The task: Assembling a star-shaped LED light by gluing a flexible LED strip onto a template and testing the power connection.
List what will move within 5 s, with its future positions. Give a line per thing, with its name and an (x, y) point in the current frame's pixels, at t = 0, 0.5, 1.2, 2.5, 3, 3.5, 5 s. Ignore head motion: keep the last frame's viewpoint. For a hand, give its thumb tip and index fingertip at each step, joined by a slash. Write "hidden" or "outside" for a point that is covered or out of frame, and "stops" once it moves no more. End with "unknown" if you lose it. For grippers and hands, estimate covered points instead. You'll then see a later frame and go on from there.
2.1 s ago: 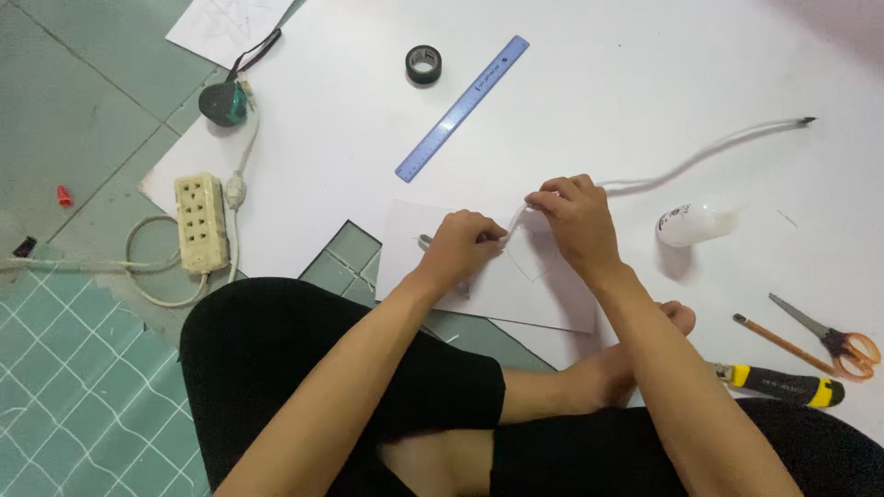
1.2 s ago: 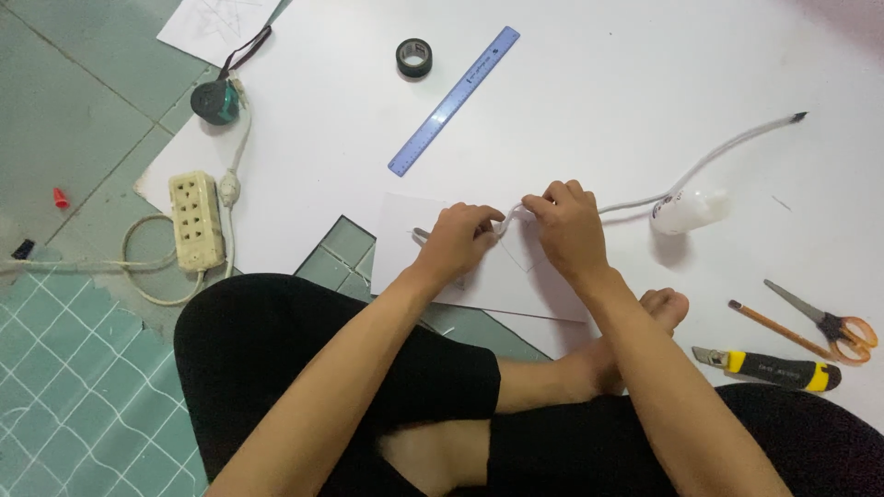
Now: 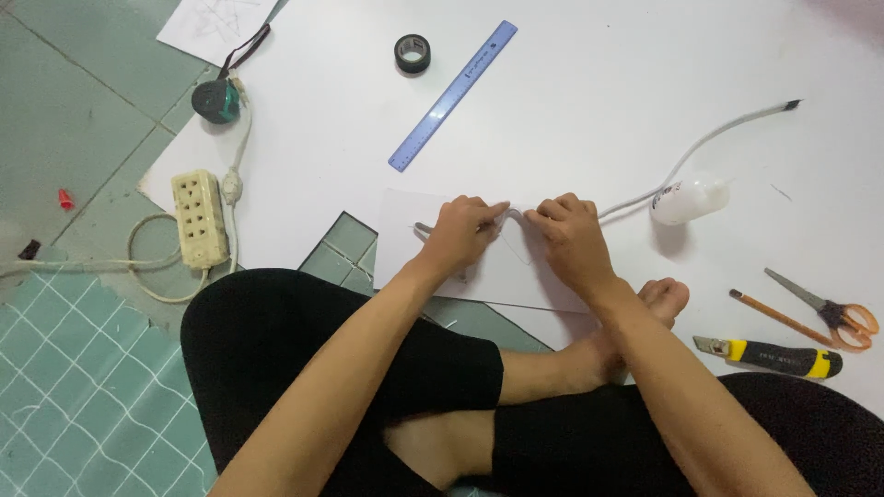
left hand: (496, 230)/(508, 206) (495, 229)/(509, 209) (493, 226)/(511, 210) (497, 230)/(500, 221) (501, 220)/(499, 218) (504, 216)/(502, 216) (516, 210)/(515, 200)
right hand: (543, 222)/(527, 221) (542, 224)/(526, 227) (540, 229)/(527, 229) (523, 212)/(522, 217) (524, 211)/(524, 218) (525, 211)/(525, 215) (541, 216)/(537, 218)

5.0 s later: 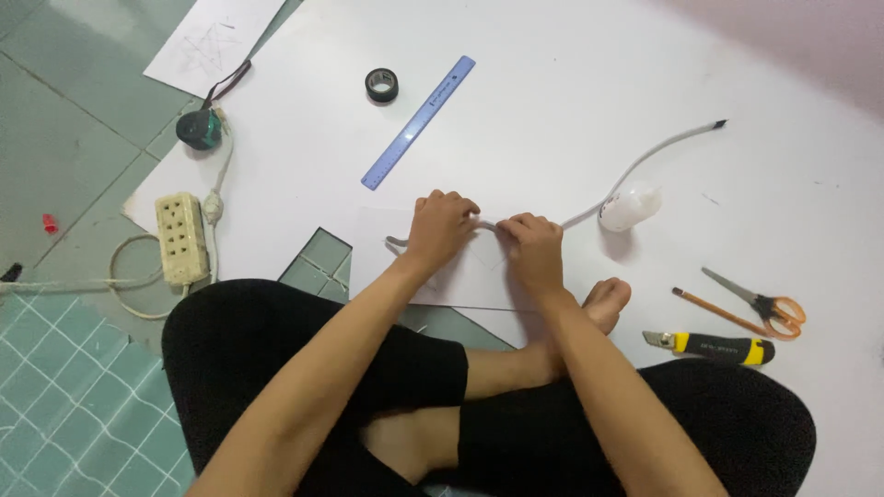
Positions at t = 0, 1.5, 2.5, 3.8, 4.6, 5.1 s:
left hand: (478, 223)/(477, 214) (509, 187)/(492, 144) (418, 279)/(430, 215) (484, 256)/(468, 201) (428, 243)/(416, 213) (413, 266)/(414, 192)
right hand: (500, 227)/(498, 229) (504, 228)/(499, 229) (511, 228)/(501, 228) (511, 226)/(502, 224) (514, 230)/(512, 219) (547, 226)/(537, 208)

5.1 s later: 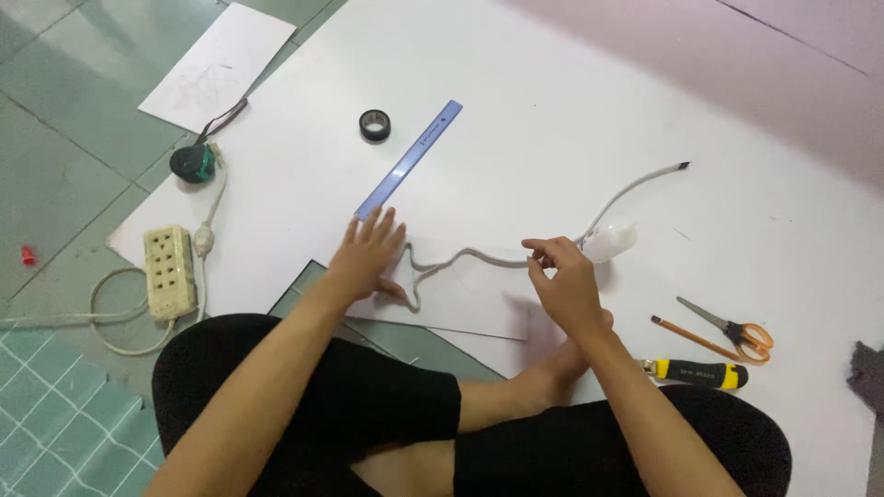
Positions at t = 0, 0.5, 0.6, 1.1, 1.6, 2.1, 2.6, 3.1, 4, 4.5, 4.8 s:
flexible LED strip with star-shaped end: (467, 251) (464, 222) (492, 239) (456, 225) (424, 180) (413, 181) (397, 170) (384, 169) (443, 202) (457, 206) (457, 203)
white template board: (439, 287) (439, 287) (439, 287) (439, 287) (407, 221) (387, 224) (390, 208) (425, 230) stops
white glue bottle: (609, 242) (609, 242) (607, 244) (688, 253) (683, 260) (690, 261) stops
white power cord with plug: (203, 239) (203, 239) (203, 239) (203, 239) (203, 239) (203, 239) (203, 239) (205, 249) (270, 264) (354, 304) (362, 297)
left hand: (402, 302)/(404, 229) (462, 233)/(453, 208) (494, 240)/(493, 215) (575, 242)/(576, 223) (529, 223)/(541, 211) (496, 218)/(501, 222) (470, 200)/(485, 200) (252, 193)/(224, 190) (335, 190)/(329, 193) (467, 280)/(484, 280) (473, 288)/(490, 282)
right hand: (532, 263)/(523, 246) (612, 277)/(650, 253) (592, 267)/(644, 232) (668, 249)/(710, 243) (658, 279)/(681, 273) (687, 263)/(620, 286) (438, 326)/(432, 329) (453, 255)/(465, 241) (574, 263)/(578, 253) (545, 286)/(564, 271) (541, 285)/(562, 274)

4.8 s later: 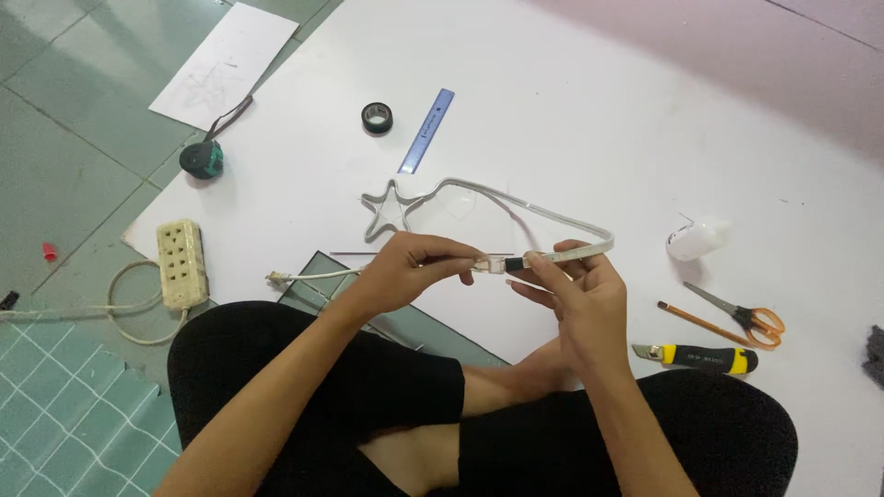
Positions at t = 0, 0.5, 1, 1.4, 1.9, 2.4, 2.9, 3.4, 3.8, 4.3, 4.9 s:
flexible LED strip with star-shaped end: (453, 181) (452, 182) (452, 183) (453, 185) (450, 185) (444, 187) (435, 187) (439, 183) (440, 184) (433, 182) (449, 184)
white power cord with plug: (359, 271) (360, 270) (361, 270) (362, 272) (362, 279) (387, 259) (328, 266) (231, 230) (204, 262) (205, 272) (221, 284)
left hand: (470, 263)/(486, 257) (472, 266)/(485, 261) (470, 267)/(483, 262) (474, 272)/(484, 266) (479, 280)/(491, 272) (322, 269)/(345, 238) (276, 270)/(281, 274) (165, 238)/(177, 239) (156, 267)/(160, 262) (171, 270)/(163, 267) (169, 276)/(169, 273)
right hand: (537, 259)/(559, 249) (528, 259)/(550, 252) (526, 263)/(548, 256) (521, 268)/(543, 261) (512, 273)/(526, 265) (534, 258)/(534, 248) (500, 280)/(505, 268) (505, 267)/(496, 280) (481, 285)/(475, 296) (475, 288)/(466, 303) (495, 288)/(524, 295)

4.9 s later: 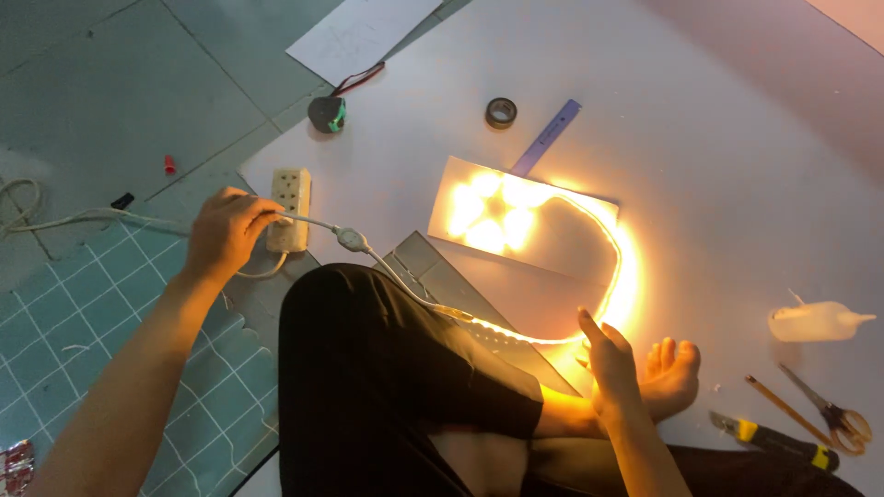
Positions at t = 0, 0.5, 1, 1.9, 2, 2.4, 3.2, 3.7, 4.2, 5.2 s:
flexible LED strip with star-shaped end: (561, 195) (562, 191) (562, 191) (583, 220) (584, 225) (621, 198) (601, 217) (596, 229) (597, 228) (611, 233)
white template board: (526, 221) (526, 221) (526, 221) (545, 242) (546, 248) (573, 223) (559, 240) (559, 252) stops
white power cord with plug: (352, 240) (347, 239) (387, 255) stops
left hand: (275, 214)/(277, 211) (279, 191)/(272, 198) (430, 227)/(432, 207) (481, 226)/(460, 185) (479, 218)/(451, 187) (473, 182)/(471, 163) (471, 202)/(460, 186) (450, 200)/(434, 182) (410, 202)/(394, 193) (468, 225)/(443, 205)
right hand: (583, 312)/(601, 324) (524, 326)/(544, 316) (562, 310)/(575, 296) (617, 279)/(645, 282) (616, 281)/(652, 287) (672, 261)/(668, 268) (635, 269)/(650, 283) (644, 267)/(666, 267) (633, 278)/(658, 279) (660, 277)/(666, 289)

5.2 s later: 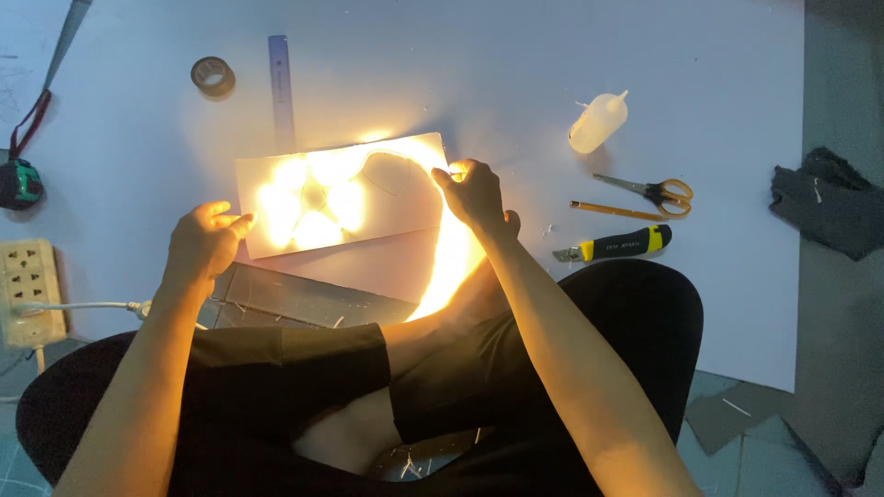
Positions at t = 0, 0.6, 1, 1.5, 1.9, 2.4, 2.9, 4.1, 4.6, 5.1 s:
flexible LED strip with star-shaped end: (383, 148) (350, 80) (386, 95) (413, 93) (378, 107) (404, 109) (381, 150) (347, 167) stops
white template board: (345, 195) (293, 150) (334, 159) (367, 140) (344, 163) (372, 157) (371, 185) (340, 203) stops
white power cord with plug: (144, 309) (144, 309) (144, 309) (144, 309) (144, 309) (144, 309) (144, 309) (53, 308) (37, 307) (33, 313)
cream power strip: (30, 291) (30, 291) (30, 291) (30, 291) (30, 291) (30, 291) (30, 291) (30, 291) (27, 293) (50, 280)
left hand: (255, 218)/(226, 210) (129, 185)/(116, 172) (168, 192)/(152, 182) (241, 173)/(138, 124) (351, 206)/(302, 149) (254, 212)/(236, 174) outside (69, 347)/outside (67, 336)/outside (56, 328)/outside
right hand: (422, 173)/(452, 175) (454, 135)/(449, 124) (480, 135)/(471, 138) (497, 139)/(490, 138) (468, 138)/(461, 137) (483, 144)/(473, 145) (443, 154)/(455, 154) (83, 310)/(93, 297) (63, 310)/(73, 299) (67, 310)/(77, 304)

